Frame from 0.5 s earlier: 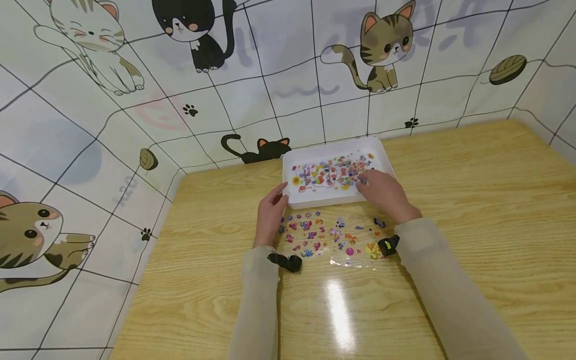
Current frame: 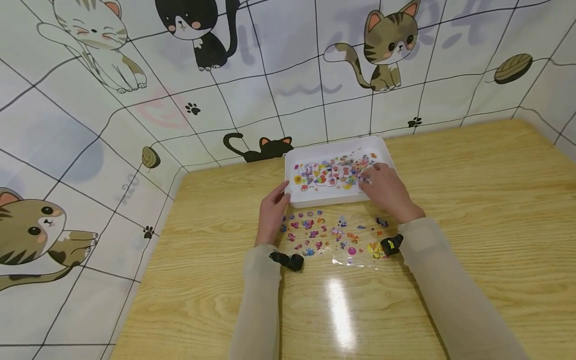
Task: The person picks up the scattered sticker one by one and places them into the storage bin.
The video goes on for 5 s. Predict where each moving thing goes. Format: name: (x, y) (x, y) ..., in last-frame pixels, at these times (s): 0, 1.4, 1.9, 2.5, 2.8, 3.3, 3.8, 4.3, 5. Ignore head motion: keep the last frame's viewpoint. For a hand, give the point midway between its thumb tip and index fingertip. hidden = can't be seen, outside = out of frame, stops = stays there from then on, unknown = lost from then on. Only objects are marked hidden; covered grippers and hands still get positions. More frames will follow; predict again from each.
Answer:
right hand: (365, 181) (358, 178) (357, 191) (374, 207) (384, 216) (385, 221) (384, 219) (385, 222) (382, 218)

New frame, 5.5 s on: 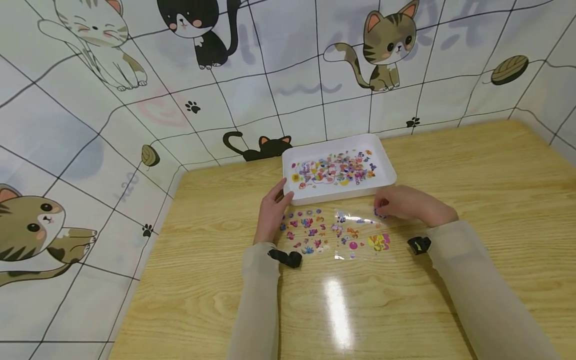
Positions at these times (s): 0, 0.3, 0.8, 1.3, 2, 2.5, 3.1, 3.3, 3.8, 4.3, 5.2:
clear sticker sheet with a large yellow sticker: (361, 234) (361, 232) (357, 232) (355, 231) (351, 224) (349, 222) (343, 218) (339, 214) (335, 207) (336, 194) (342, 170)
right hand: (380, 212) (379, 211) (380, 209) (381, 209) (370, 198) (368, 197) (366, 191) (365, 191) (366, 191) (366, 180) (378, 169)

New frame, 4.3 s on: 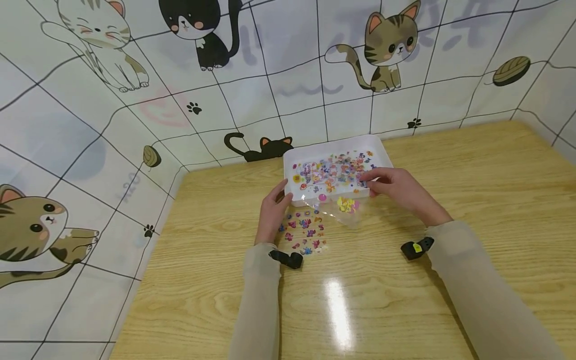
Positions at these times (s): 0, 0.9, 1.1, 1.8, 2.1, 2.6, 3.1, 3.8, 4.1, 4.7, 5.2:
clear sticker sheet with a large yellow sticker: (337, 195) (343, 171) (346, 167) (351, 164) (353, 163) (353, 162) (355, 166) stops
right hand: (367, 182) (379, 170) (382, 167) (386, 166) (387, 166) (386, 167) (387, 166) (384, 166) (383, 166) (380, 170) (375, 178)

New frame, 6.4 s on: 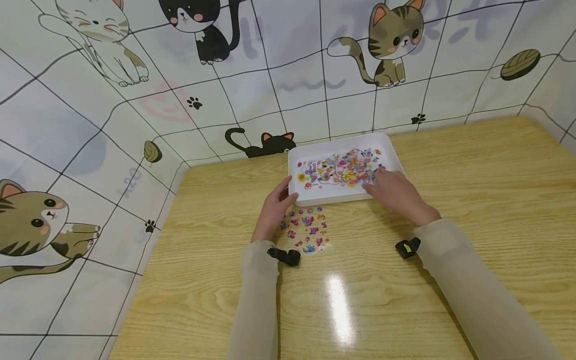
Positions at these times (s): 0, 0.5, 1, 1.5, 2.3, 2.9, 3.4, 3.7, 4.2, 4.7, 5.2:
right hand: (374, 181) (374, 180) (366, 175) (358, 178) (333, 199) (330, 209) (327, 210) (325, 211) (324, 215) (328, 221) (328, 222)

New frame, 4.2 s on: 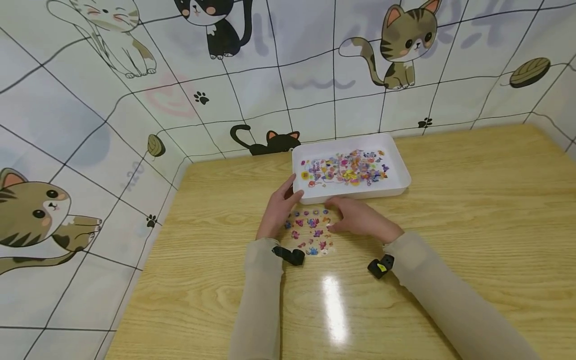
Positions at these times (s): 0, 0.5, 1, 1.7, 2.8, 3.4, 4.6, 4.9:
clear sticker sheet with pink and blue stickers: (310, 231) (312, 232) (311, 231) (314, 232) (321, 234) (326, 234) (326, 212) (327, 202)
right hand: (330, 216) (333, 222) (334, 223) (337, 217) (344, 216) (349, 216) (358, 201) (360, 195)

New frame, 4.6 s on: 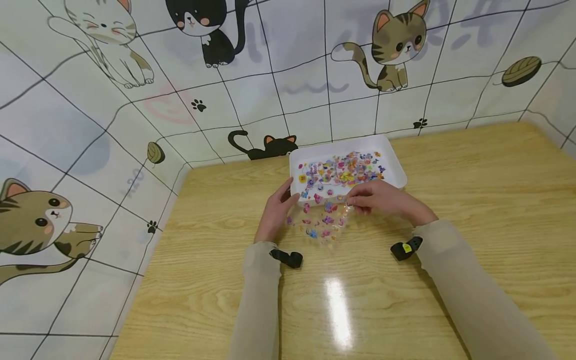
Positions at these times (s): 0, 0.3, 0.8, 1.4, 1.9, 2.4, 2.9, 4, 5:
clear sticker sheet with pink and blue stickers: (322, 214) (323, 204) (325, 192) (332, 175) (341, 168) (349, 166) (354, 165) (360, 168) (363, 170)
right hand: (353, 202) (355, 196) (356, 189) (362, 179) (369, 174) (376, 171) (380, 170) (389, 169) (387, 172)

